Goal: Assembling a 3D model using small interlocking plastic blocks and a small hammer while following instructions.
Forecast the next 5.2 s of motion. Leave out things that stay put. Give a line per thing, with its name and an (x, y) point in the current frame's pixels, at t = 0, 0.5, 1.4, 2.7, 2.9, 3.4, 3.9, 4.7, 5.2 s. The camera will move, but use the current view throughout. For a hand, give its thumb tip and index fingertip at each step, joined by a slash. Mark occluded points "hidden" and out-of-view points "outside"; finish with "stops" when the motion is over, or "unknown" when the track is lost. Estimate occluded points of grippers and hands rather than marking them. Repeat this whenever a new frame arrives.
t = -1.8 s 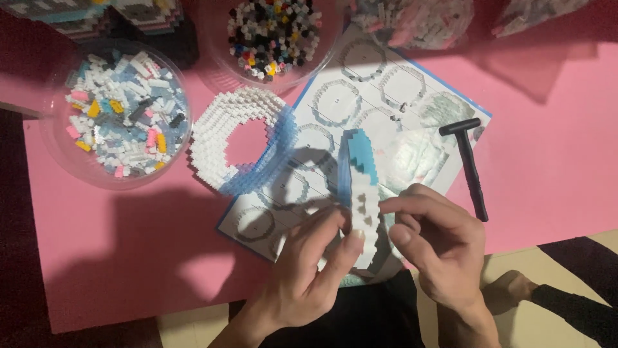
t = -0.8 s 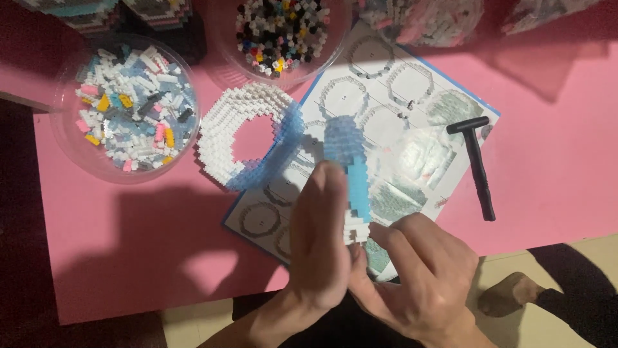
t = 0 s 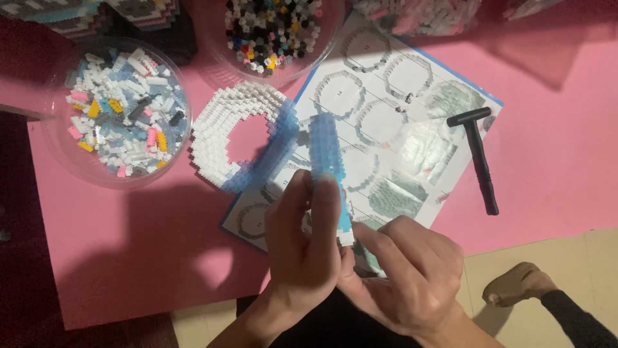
blue, turquoise and white block ring: (328, 179) (332, 175) (348, 205) (323, 186) (322, 182) (339, 183) (337, 184) (333, 175) (350, 153)
left hand: (327, 181)/(316, 224) (314, 190)/(319, 215) (309, 203)/(301, 247) (276, 168)/(265, 221) (278, 168)/(269, 219) (291, 191)/(282, 231) (273, 187)/(280, 230) (322, 190)/(316, 212) (336, 165)/(331, 201)
right hand: (339, 247)/(360, 233) (347, 240)/(359, 222) (368, 247)/(351, 223) (295, 232)/(298, 228) (301, 225)/(300, 227) (362, 164)/(344, 194) (352, 168)/(342, 194) (358, 155)/(353, 192) (358, 171)/(368, 195)

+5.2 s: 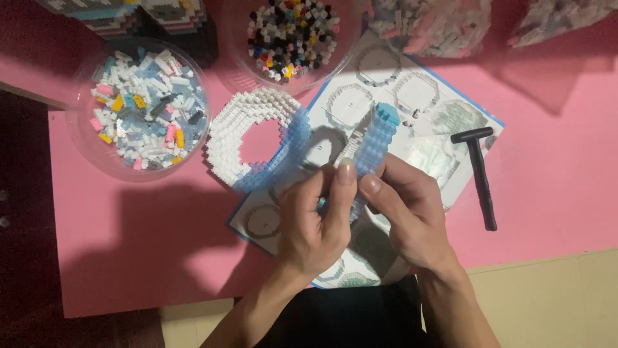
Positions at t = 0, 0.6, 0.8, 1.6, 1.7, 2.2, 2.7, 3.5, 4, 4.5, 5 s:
blue, turquoise and white block ring: (361, 162) (363, 161) (364, 163) (338, 161) (350, 164) (348, 158) (352, 158) (357, 161) (352, 164) (360, 163) (357, 176)
left hand: (349, 172)/(341, 206) (348, 180)/(337, 212) (350, 185)/(338, 216) (323, 164)/(319, 204) (329, 167)/(330, 206) (339, 179)/(335, 208) (342, 176)/(339, 207) (345, 181)/(335, 211) (346, 193)/(331, 218) (364, 143)/(350, 183) (349, 149)/(340, 188)
right hand: (367, 179)/(375, 203) (367, 183)/(379, 203) (383, 181)/(374, 190) (369, 166)/(366, 186) (363, 176)/(357, 174) (359, 185)/(367, 204) (363, 185)/(367, 204) (371, 190)/(376, 207) (373, 176)/(374, 200) (365, 193)/(372, 212) (366, 200)/(382, 217)

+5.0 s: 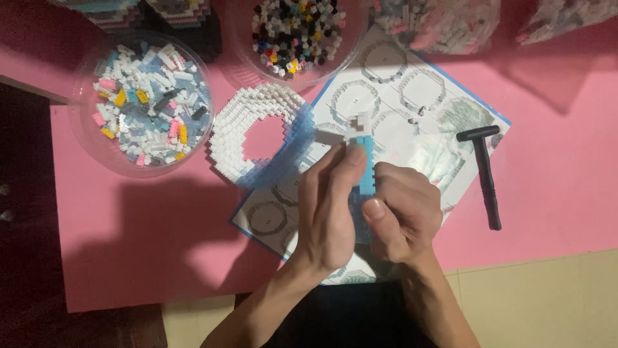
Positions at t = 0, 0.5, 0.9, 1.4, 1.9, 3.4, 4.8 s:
blue, turquoise and white block ring: (363, 177) (376, 163) (386, 159) (382, 166) (380, 168) (380, 176) (366, 174)
left hand: (356, 150)/(346, 189) (390, 162)/(368, 192) (403, 225)/(392, 198) (392, 229)/(374, 227) (385, 232)/(388, 205) (398, 238)/(373, 241) (384, 246)/(374, 219)
right hand: (372, 202)/(387, 217) (372, 213)/(399, 220) (392, 201)/(405, 207) (394, 209)/(404, 220) (389, 215)/(422, 239) (390, 222)/(431, 224) (384, 229)/(384, 212)

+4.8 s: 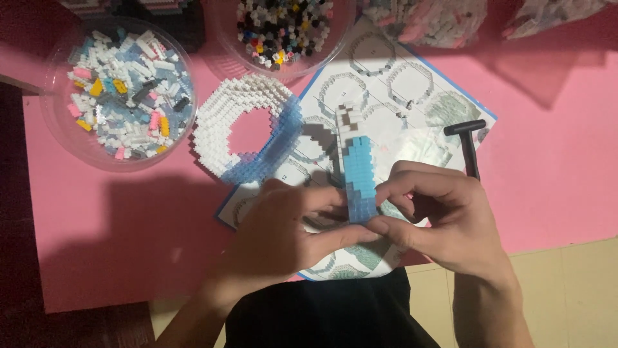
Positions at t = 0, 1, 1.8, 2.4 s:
blue, turquoise and white block ring: (355, 166) (327, 204) (302, 235) (313, 254)
left hand: (373, 239)/(363, 213) (287, 224)/(318, 229) (333, 196)/(338, 188) (346, 207)/(347, 202)
right hand: (373, 222)/(373, 205) (361, 177)/(363, 171) (340, 208)/(339, 199) (351, 223)/(353, 223)

